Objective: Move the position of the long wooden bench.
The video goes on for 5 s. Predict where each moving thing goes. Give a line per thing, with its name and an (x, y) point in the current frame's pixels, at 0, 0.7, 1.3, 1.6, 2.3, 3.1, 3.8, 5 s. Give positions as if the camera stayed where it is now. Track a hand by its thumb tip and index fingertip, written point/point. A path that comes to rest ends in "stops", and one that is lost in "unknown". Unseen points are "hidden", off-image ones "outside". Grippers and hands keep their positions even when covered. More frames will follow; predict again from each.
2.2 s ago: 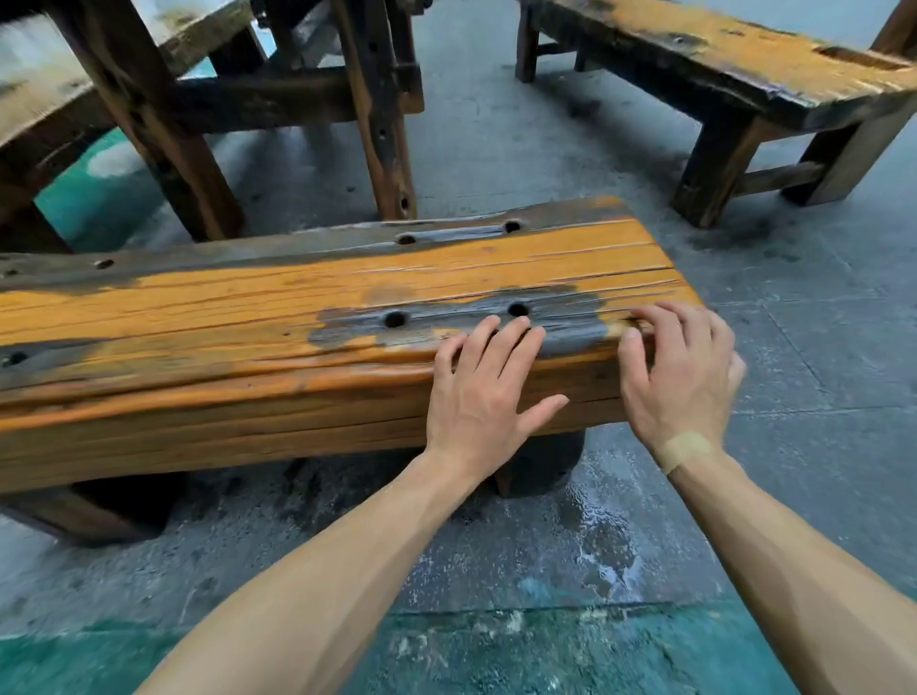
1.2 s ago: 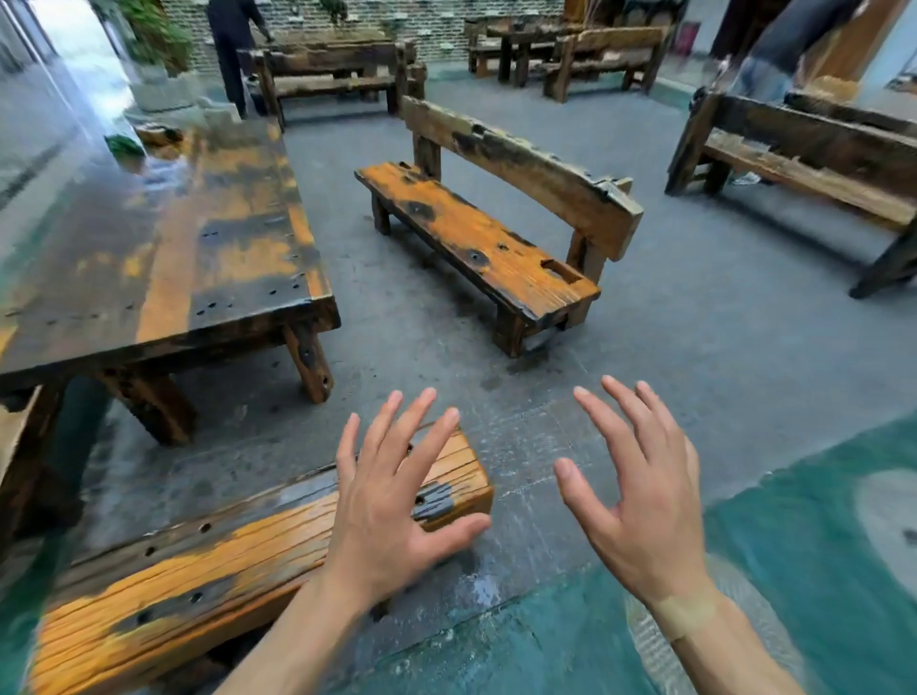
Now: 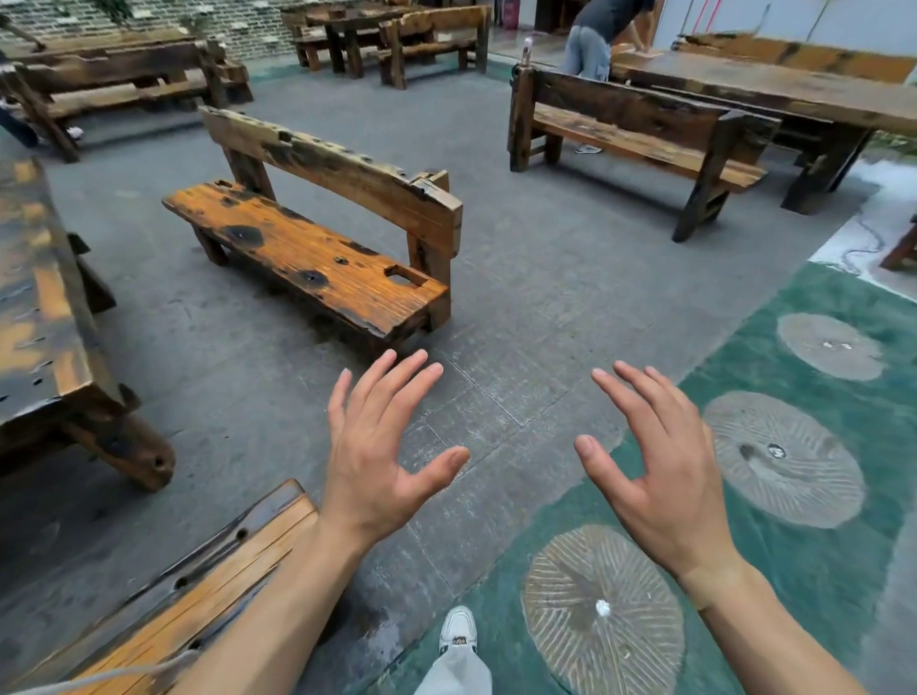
left hand: (462, 440)/(438, 369) (515, 222)/(501, 203) (550, 144)/(533, 136) (525, 119)/(511, 113) (504, 92)/(493, 89) (427, 70)/(409, 72) (412, 94)/(401, 94) (431, 195)/(429, 208)
right hand: (584, 438)/(598, 376) (582, 232)/(594, 209) (598, 144)/(604, 131) (563, 122)/(568, 111) (532, 88)/(534, 81) (435, 63)/(426, 56) (398, 74)/(383, 71) (389, 173)/(379, 181)

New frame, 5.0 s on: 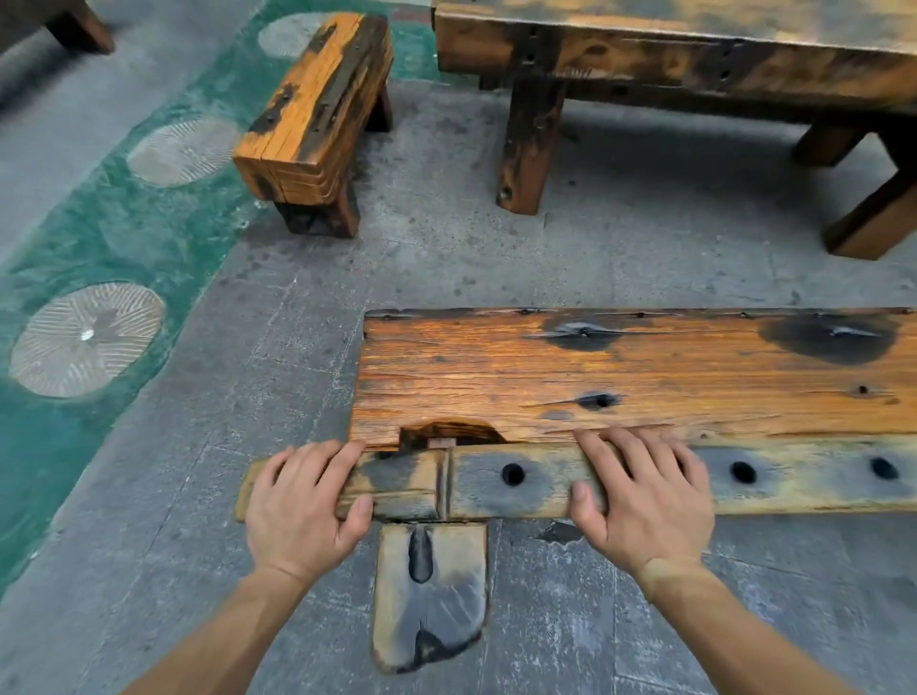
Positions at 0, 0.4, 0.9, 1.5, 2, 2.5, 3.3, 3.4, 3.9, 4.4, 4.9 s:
long wooden bench with backrest: (688, 416) (668, 426) (667, 484) (712, 546) (695, 558) (682, 514) (589, 285) (582, 266) (571, 212) (570, 194) (576, 207)
left hand: (364, 479)/(352, 444) (362, 477)/(349, 443) (358, 470)/(351, 438) (351, 467)/(345, 430) (352, 469)/(346, 432) (352, 432)/(350, 399) (353, 220)/(355, 211) (356, 204)/(358, 198) (367, 159)/(369, 157) stops
right hand: (589, 467)/(594, 430) (588, 462)/(595, 427) (593, 459)/(594, 426) (599, 460)/(598, 431) (602, 464)/(600, 431) (586, 428)/(587, 398) (521, 228)/(532, 227) (519, 212)/(532, 211) (514, 169)/(527, 172) (514, 172)/(526, 166) (512, 178)/(527, 173)

